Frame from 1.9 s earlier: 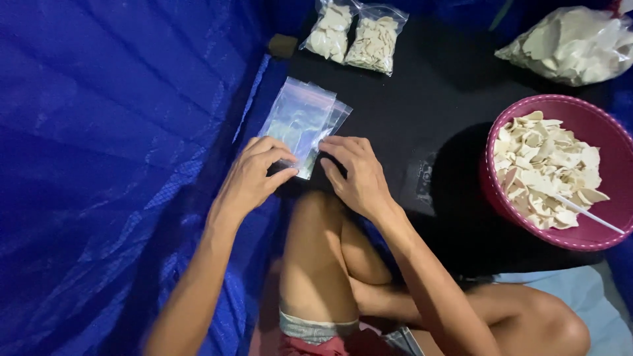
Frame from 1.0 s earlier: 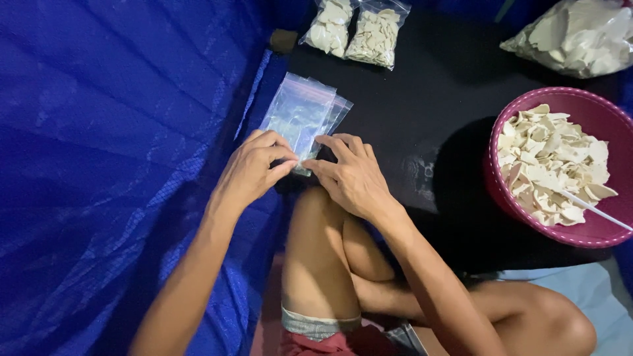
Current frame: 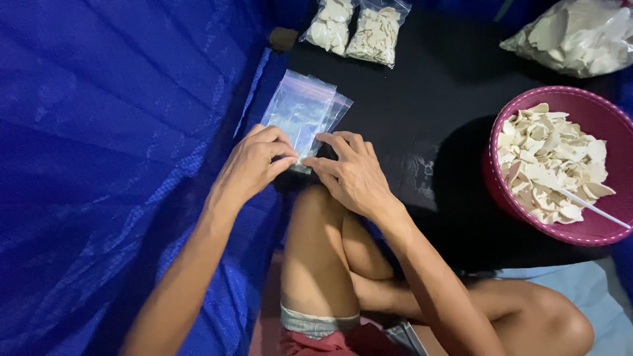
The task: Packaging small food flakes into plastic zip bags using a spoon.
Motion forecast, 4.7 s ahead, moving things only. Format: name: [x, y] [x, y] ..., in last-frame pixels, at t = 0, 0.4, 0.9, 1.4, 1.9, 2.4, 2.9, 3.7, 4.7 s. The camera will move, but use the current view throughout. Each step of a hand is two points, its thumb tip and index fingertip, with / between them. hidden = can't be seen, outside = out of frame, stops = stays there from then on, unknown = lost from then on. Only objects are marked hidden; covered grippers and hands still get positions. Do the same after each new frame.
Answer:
clear zip bag: [298, 119] [298, 119] [298, 119] [298, 119] [298, 126] [300, 122] [303, 121] [302, 126] [274, 118]
stack of empty zip bags: [308, 121] [308, 121] [308, 121] [308, 121] [308, 121] [308, 121] [308, 121] [308, 121] [303, 139]
left hand: [292, 163]/[290, 162] [292, 166]/[291, 155] [293, 163]/[291, 161] [285, 148]/[284, 147] [278, 123]/[273, 123] [292, 138]/[290, 136] [299, 139]/[295, 143] [288, 137]/[286, 137] [266, 95]/[263, 98]
right hand: [317, 164]/[311, 162] [317, 167]/[311, 149] [315, 166]/[311, 149] [316, 167]/[310, 149] [316, 168]/[305, 160] [301, 143]/[298, 130] [297, 151]/[297, 136] [306, 148]/[301, 144] [330, 159]/[336, 143]

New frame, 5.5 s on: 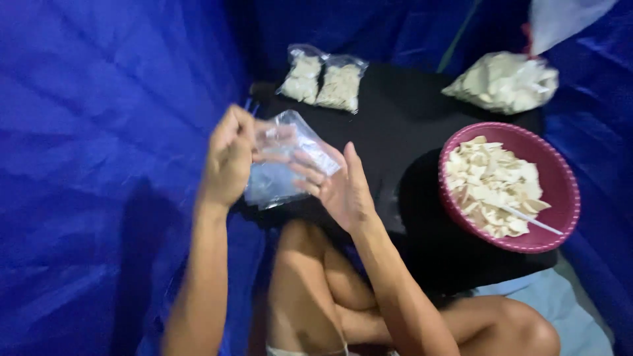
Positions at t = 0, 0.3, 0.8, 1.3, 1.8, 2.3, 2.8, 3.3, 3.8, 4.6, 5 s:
clear zip bag: [295, 148] [364, 158] [373, 174] [353, 152] [369, 140] [359, 144] [359, 166] [358, 165] [354, 135] [371, 150] [376, 154]
left hand: [258, 133]/[256, 144] [311, 162]/[316, 170] [362, 152]/[358, 137] [342, 121]/[344, 123] [332, 122]/[335, 126] [321, 132]/[322, 137] [325, 153]/[327, 159] [320, 154]/[328, 160] [359, 166]/[359, 168] [369, 172]/[363, 173] [395, 189]/[388, 194]
right hand: [353, 144]/[317, 138] [384, 151]/[403, 119] [388, 162]/[386, 153] [373, 176]/[371, 166] [370, 177]/[371, 160] [391, 163]/[380, 161] [399, 155]/[382, 155] [406, 151]/[391, 148] [368, 176]/[364, 155] [399, 168]/[388, 160] [389, 177]/[392, 157]

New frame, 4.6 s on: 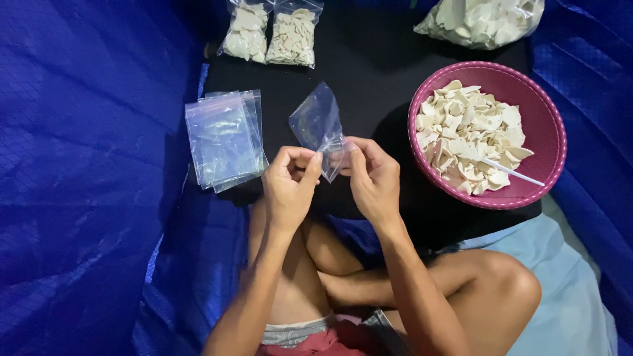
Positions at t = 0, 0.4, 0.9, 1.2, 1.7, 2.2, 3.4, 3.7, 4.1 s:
clear zip bag: [319, 131] [323, 137] [324, 154] [323, 149] [324, 149] [326, 153] [336, 144] [349, 168] [347, 165]
left hand: [320, 157]/[315, 158] [344, 178]/[337, 184] [303, 140]/[288, 114] [301, 136]/[285, 109] [298, 132]/[286, 111] [295, 128]/[284, 108] [294, 116]/[287, 86] [336, 215]/[368, 127] [339, 187]/[367, 132]
right hand: [353, 148]/[341, 140] [345, 159]/[345, 136] [352, 157]/[351, 141] [357, 159]/[380, 149] [355, 158]/[356, 152] [363, 159]/[346, 150] [333, 183]/[351, 122] [340, 194]/[344, 157] [356, 174]/[340, 176]

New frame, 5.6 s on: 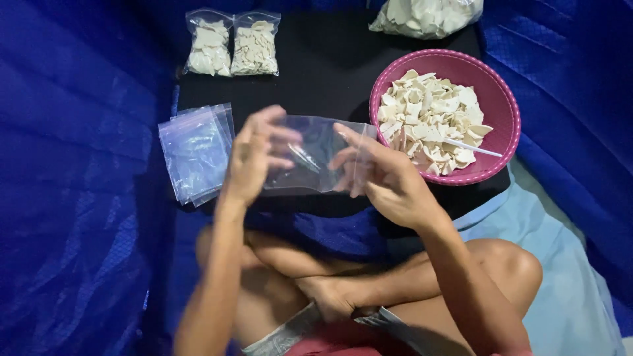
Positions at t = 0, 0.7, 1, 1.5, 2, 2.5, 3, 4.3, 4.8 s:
clear zip bag: [318, 154] [325, 163] [325, 159] [324, 162] [352, 196] [350, 115] [358, 88] [362, 97] [347, 92]
white plastic spoon: [466, 146] [466, 146] [466, 146] [466, 146] [466, 146] [451, 138] [504, 126] [510, 128] [467, 128]
left hand: [259, 126]/[281, 107] [302, 149]/[286, 118] [301, 153]/[283, 110] [287, 150]/[262, 109] [356, 223]/[378, 152] [359, 135]/[375, 74] [366, 101]/[368, 42] [380, 113]/[371, 53] [363, 105]/[344, 46]
right hand: [373, 193]/[340, 127] [324, 202]/[335, 139] [325, 202]/[337, 139] [331, 202]/[344, 144] [356, 205]/[358, 204] [453, 156]/[458, 145] [524, 122]/[526, 125] [534, 121]/[536, 134] [466, 137]/[458, 136]

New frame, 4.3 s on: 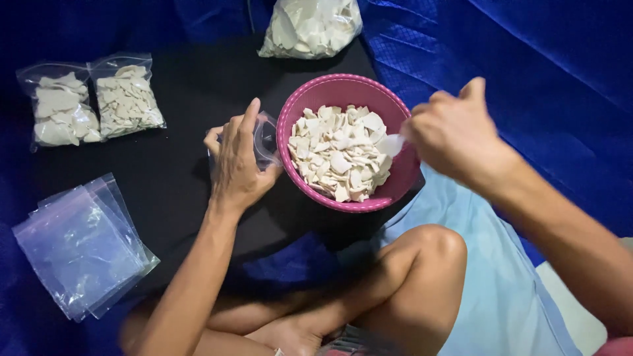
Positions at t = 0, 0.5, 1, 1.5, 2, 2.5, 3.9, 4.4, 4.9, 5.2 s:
clear zip bag: [261, 141] [244, 139] [244, 140] [248, 142] [251, 143] [249, 144] [255, 145] stops
white plastic spoon: [402, 140] [367, 150] [382, 133] [361, 161] [348, 149] [281, 127] [380, 134] [398, 118] [412, 107] [411, 105]
left hand: [285, 151]/[257, 98] [266, 146]/[226, 95] [267, 146]/[225, 96] [273, 149]/[230, 96] [279, 155]/[230, 94] [276, 152]/[231, 93] [276, 154]/[243, 99] [276, 154]/[246, 101] stops
right hand: [417, 133]/[422, 144] [369, 161]/[362, 159] [391, 138]/[384, 132] [373, 165]/[370, 162] [360, 151]/[353, 154] [291, 129]/[301, 135] [396, 140]/[388, 133] [412, 123]/[406, 118] [428, 110]/[422, 106] [422, 106]/[419, 104]

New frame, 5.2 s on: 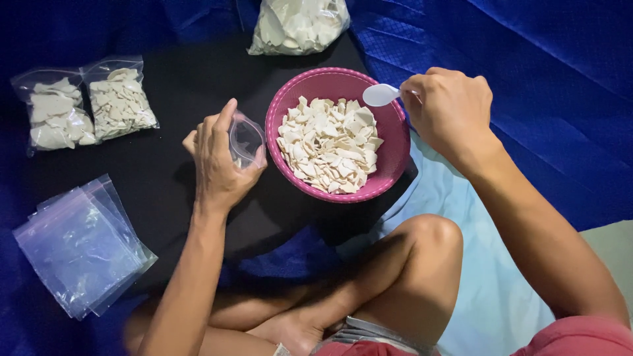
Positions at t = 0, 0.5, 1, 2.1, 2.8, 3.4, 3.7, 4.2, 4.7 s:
white plastic spoon: [399, 93] [391, 94] [338, 140] [345, 146] [334, 82] [393, 115] [355, 136] [351, 133] [352, 109]
right hand: [410, 94]/[407, 92] [401, 97]/[399, 97] [339, 146]/[338, 149] [352, 155]/[346, 159] [351, 85]/[347, 88] [415, 116]/[417, 120] [364, 159]/[367, 158] [365, 139]/[355, 133] [367, 109]/[360, 105]

